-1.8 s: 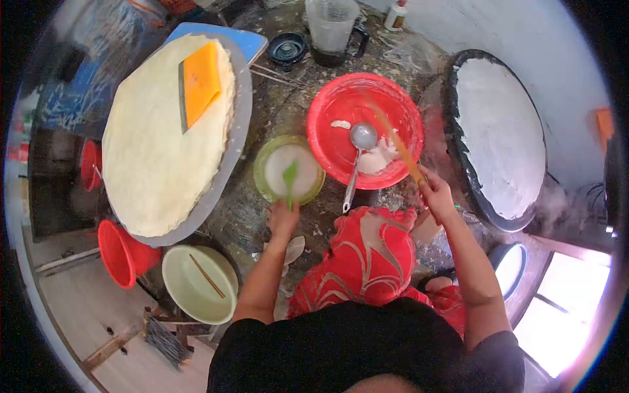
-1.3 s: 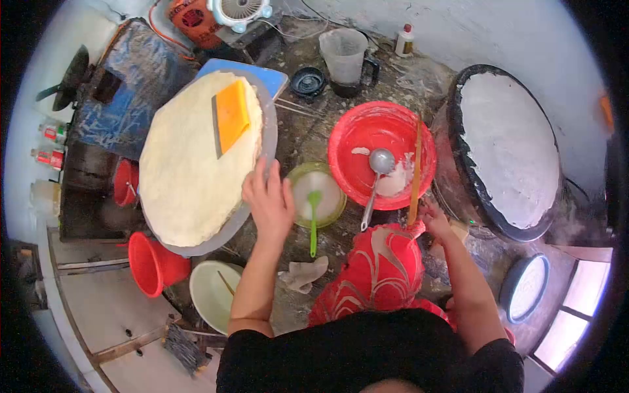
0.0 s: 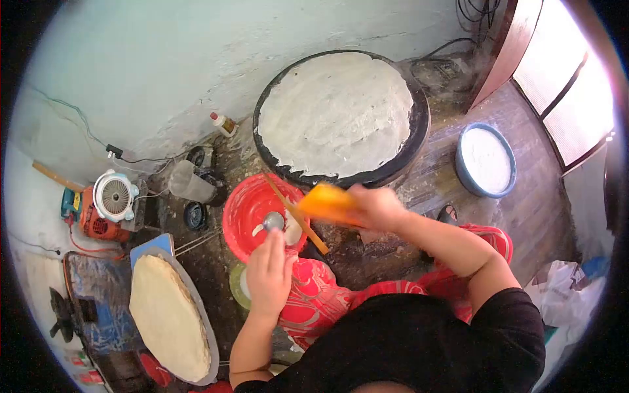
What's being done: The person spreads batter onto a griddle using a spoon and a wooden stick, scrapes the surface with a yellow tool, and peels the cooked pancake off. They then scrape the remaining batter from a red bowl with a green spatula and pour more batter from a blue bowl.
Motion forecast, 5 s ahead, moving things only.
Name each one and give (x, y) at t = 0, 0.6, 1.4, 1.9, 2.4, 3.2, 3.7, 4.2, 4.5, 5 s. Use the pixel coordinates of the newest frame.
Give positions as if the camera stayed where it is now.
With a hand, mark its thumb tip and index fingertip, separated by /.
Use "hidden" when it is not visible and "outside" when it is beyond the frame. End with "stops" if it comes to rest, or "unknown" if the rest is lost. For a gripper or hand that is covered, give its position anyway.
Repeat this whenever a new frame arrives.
yellow scraper: (329, 204) (407, 138) (403, 73) (366, 41) (329, 38) (304, 229) (361, 140) (411, 121) (413, 152) (365, 190)
left hand: (287, 259)/(278, 240) (282, 277)/(267, 261) (275, 255)/(262, 244) (271, 222)/(262, 217) (269, 207)/(260, 204) (268, 235)/(256, 229) (272, 272)/(261, 261) (284, 269)/(273, 255) (286, 257)/(276, 240) (306, 178)/(308, 156)
right hand: (354, 209)/(357, 196) (416, 139)/(426, 137) (432, 92)/(442, 79) (396, 49)/(397, 39) (348, 38)/(343, 28) (266, 173)/(264, 177) (379, 136)/(381, 124) (424, 128)/(432, 117) (418, 160)/(429, 152) (384, 198)/(377, 186)

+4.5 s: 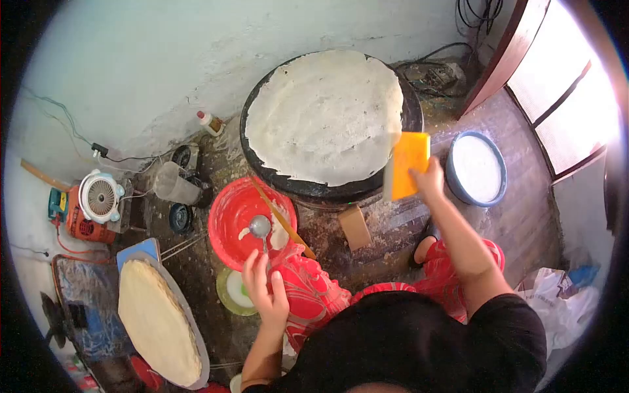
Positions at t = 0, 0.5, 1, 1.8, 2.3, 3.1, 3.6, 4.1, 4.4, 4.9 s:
yellow scraper: (408, 165) (354, 201) (322, 197) (308, 159) (371, 155) (411, 202) (292, 122) (126, 159) (132, 338) (200, 282)
large thin pancake: (323, 117) (323, 117) (325, 114) (334, 101) (318, 83) (320, 139) (189, 154) (122, 215) (103, 330) (156, 326)
left hand: (276, 273)/(265, 257) (295, 188)/(298, 166) (306, 157)/(306, 157) (316, 104)/(316, 103) (301, 119)/(301, 110) (258, 182)/(257, 179) (106, 153)/(106, 148) (62, 235)/(61, 229) (108, 382)/(98, 380) (188, 378)/(182, 374)
right hand: (410, 171)/(422, 163) (376, 213)/(369, 200) (338, 211)/(330, 199) (320, 167)/(318, 163) (394, 171)/(387, 160) (434, 207)/(419, 194) (282, 67)/(284, 28) (81, 127)/(81, 120) (102, 295)/(89, 299) (174, 253)/(158, 239)

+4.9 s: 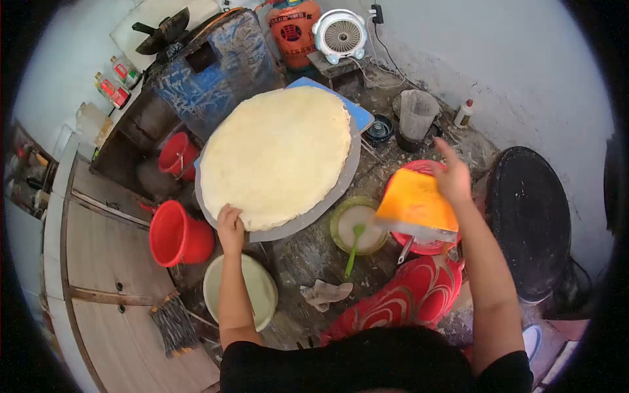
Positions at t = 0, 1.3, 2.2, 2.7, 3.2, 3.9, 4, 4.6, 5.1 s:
green plastic spatula: (354, 248) (354, 248) (354, 248) (357, 237) (357, 234) (362, 246) stops
long flat wooden stick: hidden (453, 225) (528, 232) (432, 233) (403, 236) (434, 225) (438, 227) (465, 257) (470, 259)
yellow scraper: (417, 205) (313, 133) (313, 139) stops
large thin pancake: (275, 157) (292, 157) stops
metal ladle: (407, 248) (407, 248) (407, 248) (407, 248) (407, 248) (417, 227) (418, 226) (406, 206) (427, 231)
left hand: (236, 220)/(239, 212) (307, 148)/(306, 143) (377, 250)/(377, 243) (357, 257)/(350, 250) (355, 254)/(356, 259) (404, 245)/(398, 244) (411, 244)/(407, 249) (399, 233)/(396, 230) (410, 246)/(405, 245)
right hand: (432, 165)/(437, 142) (444, 249)/(450, 246) (508, 272)/(518, 256) (457, 248)/(452, 238) (427, 248)/(424, 243) (457, 272)/(458, 270) (459, 276)/(460, 276) (472, 313)/(473, 312) (474, 313)/(475, 312)

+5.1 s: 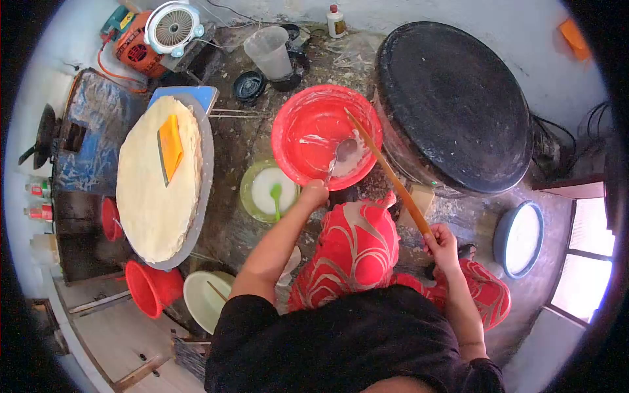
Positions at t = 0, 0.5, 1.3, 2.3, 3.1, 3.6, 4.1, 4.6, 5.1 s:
long flat wooden stick: (391, 175) (391, 177) (394, 194) (396, 198) (454, 160) (564, 259) (540, 290) (547, 278) (581, 182)
metal ladle: (335, 163) (341, 157) (334, 167) (320, 168) (403, 147) (592, 204) (591, 253) (583, 236) (333, 336)
left hand: (321, 188)/(319, 188) (328, 183)/(324, 185) (306, 187)/(303, 189) (293, 187)/(290, 190) (309, 168)/(321, 171) (553, 214)/(554, 203) (559, 248)/(562, 240) (542, 231)/(539, 238) (258, 229)/(269, 222)
right hand: (426, 235)/(427, 233) (426, 236)/(428, 233) (427, 242)/(430, 239) (425, 242)/(428, 239) (481, 250)/(475, 249) (530, 319)/(533, 312) (513, 327)/(514, 324) (520, 323)/(521, 317) (537, 291)/(541, 280)

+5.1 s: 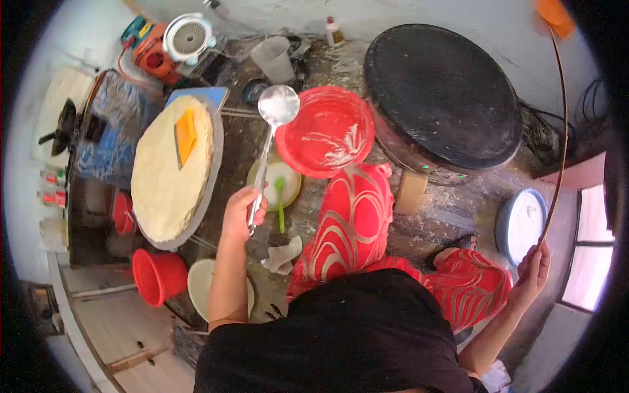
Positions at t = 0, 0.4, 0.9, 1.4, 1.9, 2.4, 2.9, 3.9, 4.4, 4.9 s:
long flat wooden stick: (565, 138) (455, 113) (399, 140) (384, 154) (371, 157) (304, 159) (265, 215) (264, 230) stops
metal ladle: (268, 144) (185, 178) (226, 183) (216, 176) stops
wide red plastic bowl: (324, 132) (324, 132) (324, 132) (324, 132) (324, 132) (324, 132) (324, 132) (326, 94) (514, 193) (488, 302)
small translucent green bowl: (275, 183) (275, 183) (275, 183) (272, 191) (264, 218) (260, 214) stops
left hand: (256, 190)/(266, 186) (256, 220)/(260, 221) (270, 218)/(265, 218) (262, 216)/(259, 212) (252, 243)/(251, 238) (284, 159)/(290, 153) (265, 233)/(262, 229) (284, 157)/(287, 148) (365, 144)/(386, 141) (368, 167)/(374, 168)
right hand: (537, 252)/(540, 242) (468, 218)/(469, 207) (423, 208)/(424, 200) (409, 203)/(410, 198) (399, 195)/(401, 188) (294, 166)/(285, 150) (388, 162)/(386, 151) (440, 210)/(437, 197) (482, 277)/(488, 258) (467, 314)/(466, 313)

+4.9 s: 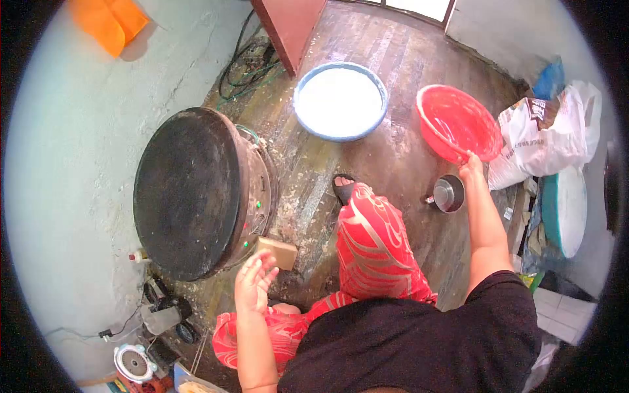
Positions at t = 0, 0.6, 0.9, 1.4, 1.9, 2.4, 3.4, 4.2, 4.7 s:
wide red plastic bowl: (459, 125) (424, 104) (424, 104) (424, 104) (424, 104) (424, 104) (424, 104) hidden hidden
blue batter bowl: (340, 101) (329, 89) (326, 91) (335, 117) (334, 121) (216, 154) (212, 275) (235, 259) (235, 259)
left hand: (257, 262)/(262, 252) (296, 227)/(302, 225) (302, 204)/(308, 203) (299, 144)/(302, 152) (297, 139)/(304, 137) (196, 200)/(206, 190) (186, 306)/(194, 297) (276, 323)/(269, 330) (327, 342)/(326, 343)
right hand: (466, 148)/(465, 148) (365, 138)/(364, 138) (362, 147)/(362, 145) (386, 166)/(382, 169) (411, 119)/(400, 124) (333, 66)/(321, 87) (242, 250)/(237, 245) (293, 233)/(291, 231) (342, 220)/(339, 221)

